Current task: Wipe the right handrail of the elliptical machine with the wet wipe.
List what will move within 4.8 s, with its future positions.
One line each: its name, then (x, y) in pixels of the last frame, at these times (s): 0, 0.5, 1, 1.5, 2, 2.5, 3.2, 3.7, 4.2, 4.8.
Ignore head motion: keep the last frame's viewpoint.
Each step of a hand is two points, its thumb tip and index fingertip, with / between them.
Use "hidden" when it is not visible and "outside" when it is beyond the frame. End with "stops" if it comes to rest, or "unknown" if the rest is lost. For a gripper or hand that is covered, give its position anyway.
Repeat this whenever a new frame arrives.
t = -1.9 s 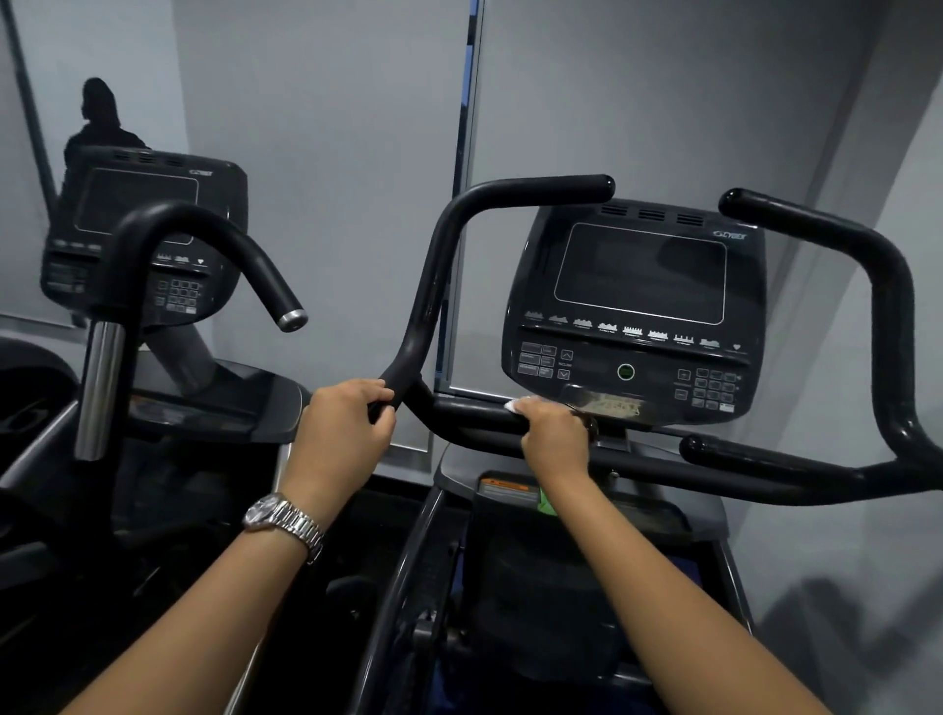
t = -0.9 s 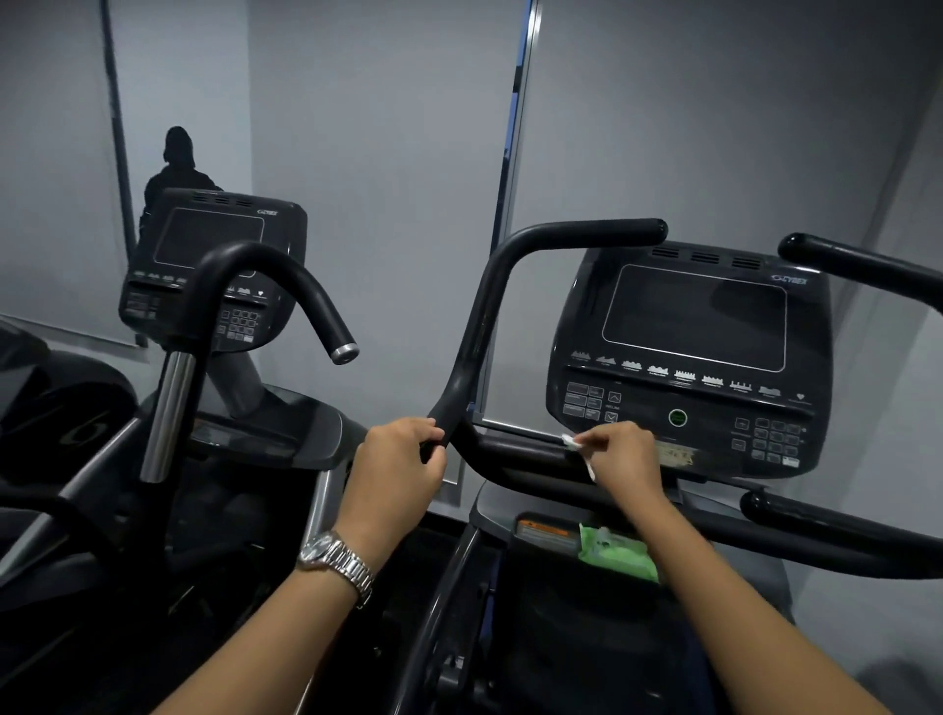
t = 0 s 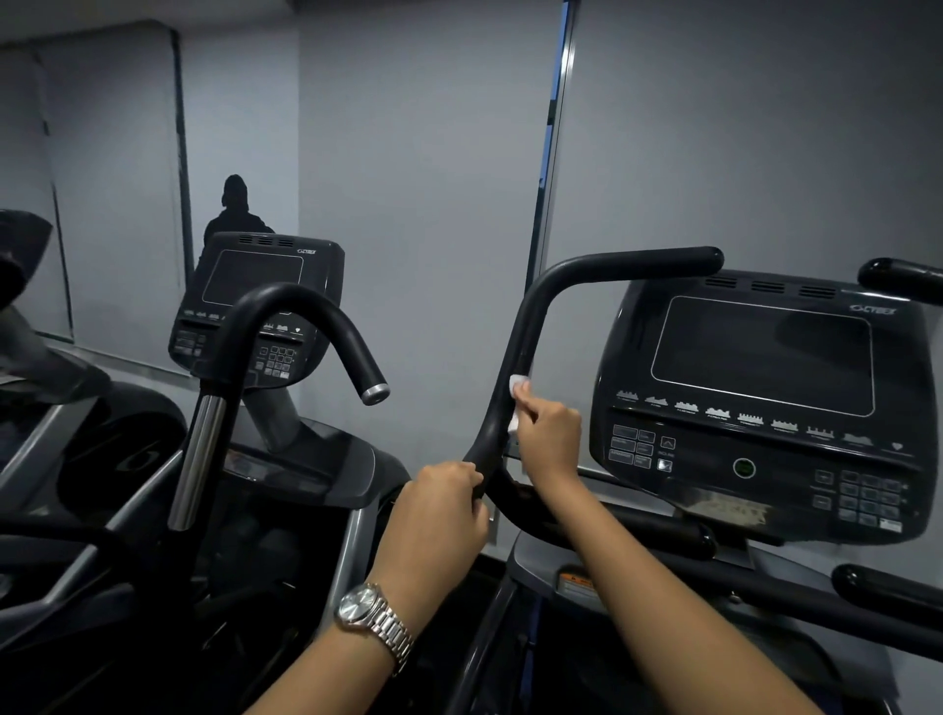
white wet wipe: (517, 392) (508, 398) (513, 365) (510, 366) (490, 395) (500, 403) (541, 438) (481, 355) (518, 363) (524, 341)
left hand: (483, 483)/(489, 453) (476, 489)/(480, 482) (471, 484)/(477, 488) (484, 458)/(490, 465) (481, 455)/(488, 465) (484, 452)/(485, 466) (522, 420)/(512, 428) (475, 358)/(471, 373) (521, 364)/(516, 374) (523, 343)/(516, 347)
right hand: (524, 393)/(514, 386) (528, 433)/(499, 404) (540, 391)/(511, 373) (532, 384)/(507, 384) (512, 423)/(495, 425) (527, 406)/(501, 401) (554, 443)/(547, 434) (597, 523)/(593, 498) (597, 521)/(591, 497) (596, 528)/(598, 506)

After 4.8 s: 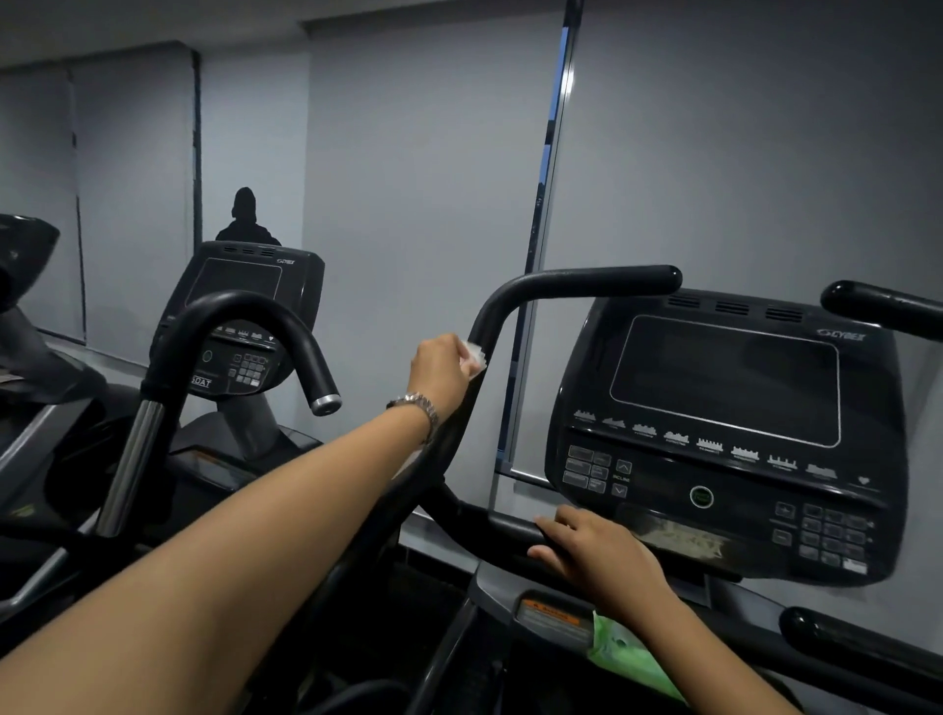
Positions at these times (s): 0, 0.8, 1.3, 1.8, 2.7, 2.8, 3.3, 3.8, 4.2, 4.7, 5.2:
white wet wipe: (473, 357) (475, 346) (481, 332) (490, 338) (477, 321) (474, 329) (480, 328) (498, 317) (497, 301) (496, 296) (495, 308)
left hand: (473, 359)/(466, 363) (482, 346)/(471, 352) (484, 333)/(471, 337) (489, 339)/(480, 338) (462, 364)/(468, 374) (459, 372)/(467, 382) (449, 360)/(473, 354) (464, 351)/(487, 327) (489, 324)/(492, 290) (478, 314)/(494, 301) (490, 322)/(488, 310)
right hand: (533, 556)/(541, 532) (517, 548)/(542, 538) (514, 542)/(542, 534) (497, 529)/(532, 522) stops

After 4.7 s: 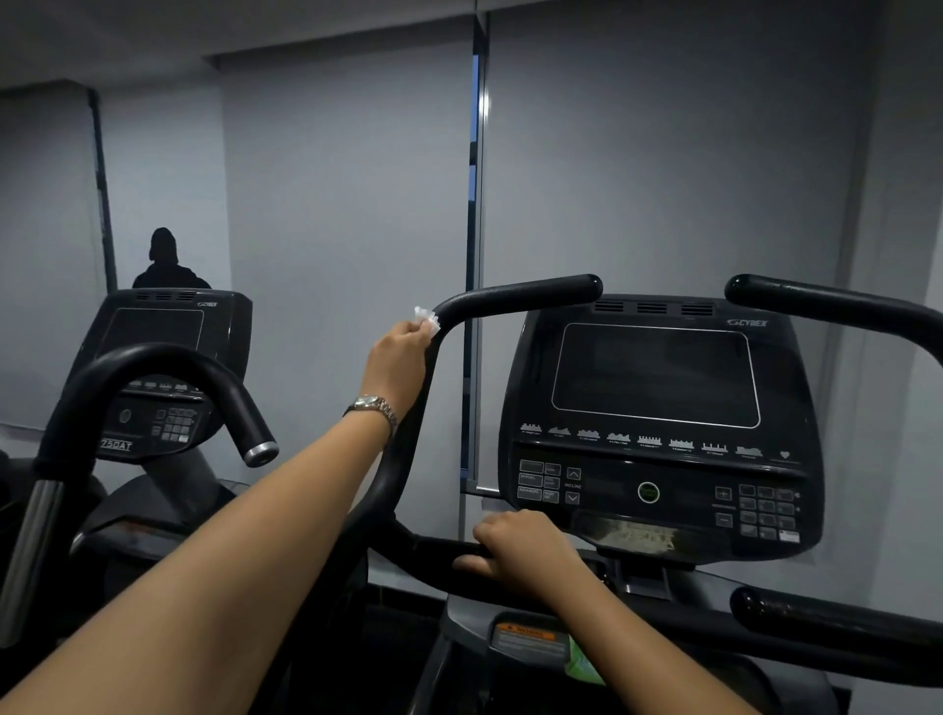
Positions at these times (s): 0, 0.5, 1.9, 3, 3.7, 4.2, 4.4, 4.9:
white wet wipe: (427, 320) (428, 331) (438, 327) (457, 301) (488, 289) (474, 295) (494, 286) (489, 289)
left hand: (411, 340)/(426, 325) (424, 346)/(422, 334) (428, 356)/(430, 352) (454, 309)/(446, 316) (497, 300)/(502, 302) (477, 314)/(481, 314) (499, 295)/(497, 302) (501, 306)/(501, 307)
right hand: (455, 556)/(490, 543) (455, 557)/(489, 541) (598, 292)/(599, 290) stops

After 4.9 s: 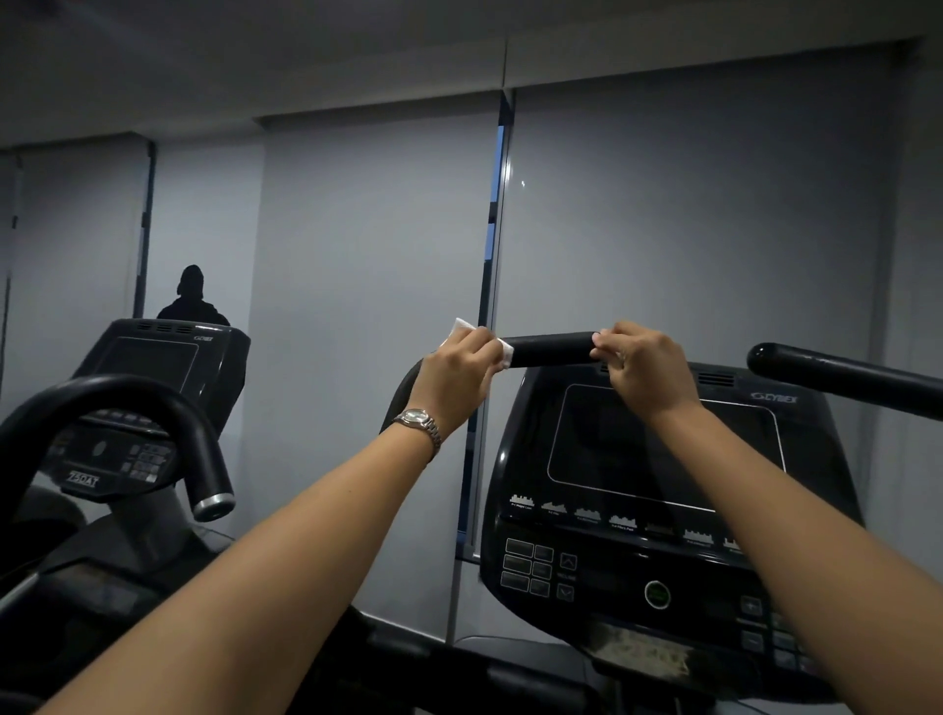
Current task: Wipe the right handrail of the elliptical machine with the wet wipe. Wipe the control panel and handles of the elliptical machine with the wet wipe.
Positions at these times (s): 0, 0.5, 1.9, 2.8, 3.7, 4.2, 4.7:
white wet wipe: (482, 341) (494, 342) (545, 333) (546, 330) (534, 445) (635, 339) (522, 339)
left hand: (494, 360)/(494, 362) (498, 365)/(505, 369) (556, 356)/(557, 357) (542, 366)/(553, 369) (519, 414)/(517, 412) (369, 502)/(354, 463) (348, 550)/(341, 525)
right hand: (601, 353)/(601, 351) (598, 350)/(600, 350) (793, 371)/(778, 378) (795, 372)/(778, 375) (548, 442)/(539, 453) (640, 336)/(641, 348) (536, 358)/(517, 331)

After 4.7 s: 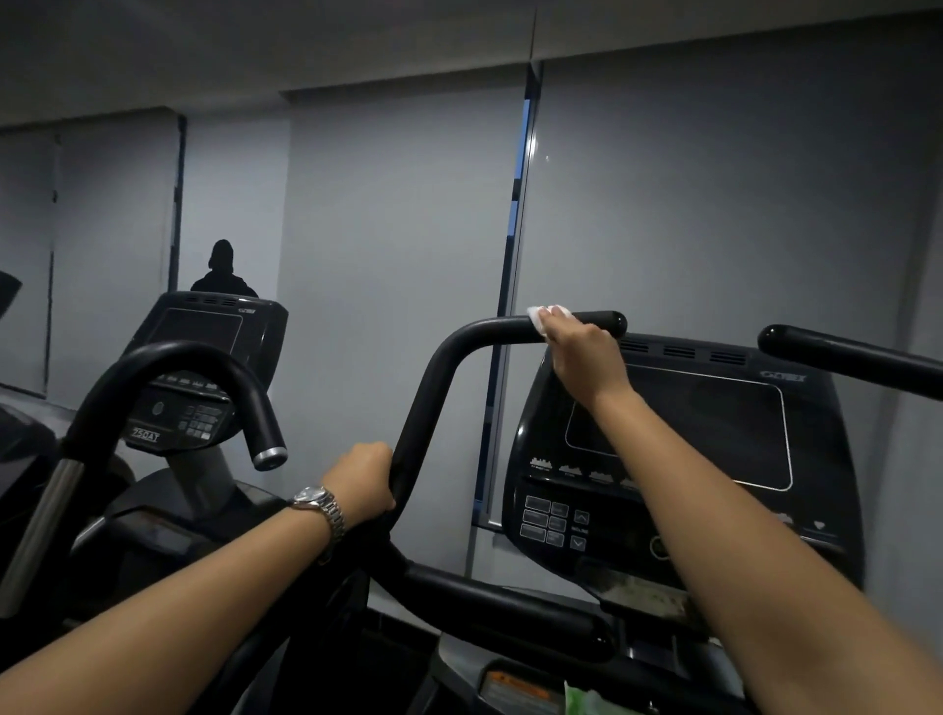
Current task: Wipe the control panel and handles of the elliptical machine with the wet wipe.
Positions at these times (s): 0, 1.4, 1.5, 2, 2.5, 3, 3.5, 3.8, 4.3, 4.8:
white wet wipe: (547, 317) (544, 398) (542, 428) (551, 539) (577, 604) (584, 613) (572, 619) (736, 542) (918, 349) (836, 336)
left hand: (390, 497)/(384, 476) (385, 498)/(382, 473) (384, 499)/(381, 476) (377, 496)/(382, 491) (409, 612)/(429, 595) (411, 686)/(425, 674) (540, 636)/(554, 615) (618, 480)/(628, 463) (634, 374)/(637, 338) (623, 361)/(624, 318)
right hand: (559, 334)/(542, 309) (568, 428)/(539, 409) (574, 457)/(540, 443) (598, 550)/(563, 537) (611, 659)/(576, 589) (587, 665)/(566, 588) (614, 654)/(575, 630) (759, 538)/(732, 524) (917, 346)/(927, 340) (884, 370)/(821, 328)

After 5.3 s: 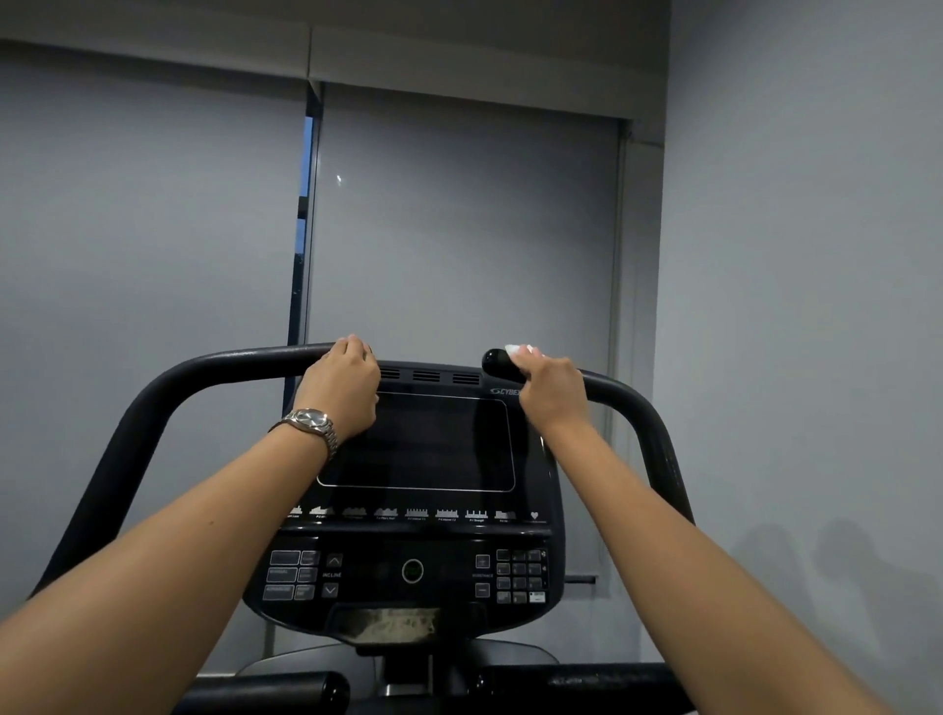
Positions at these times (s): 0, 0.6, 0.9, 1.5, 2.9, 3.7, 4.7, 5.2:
white wet wipe: (519, 351) (523, 359) (542, 354) (612, 376) (521, 359) (605, 401) (518, 430) (473, 407)
left hand: (376, 391)/(364, 355) (382, 397)/(365, 349) (383, 398)/(363, 345) (381, 405)/(361, 350) (381, 408)/(362, 339) stops
right hand: (543, 379)/(514, 344) (542, 398)/(510, 358) (553, 387)/(531, 347) (621, 414)/(604, 368) (544, 389)/(510, 358) (614, 432)/(594, 410) (533, 455)/(516, 432) (493, 445)/(459, 408)

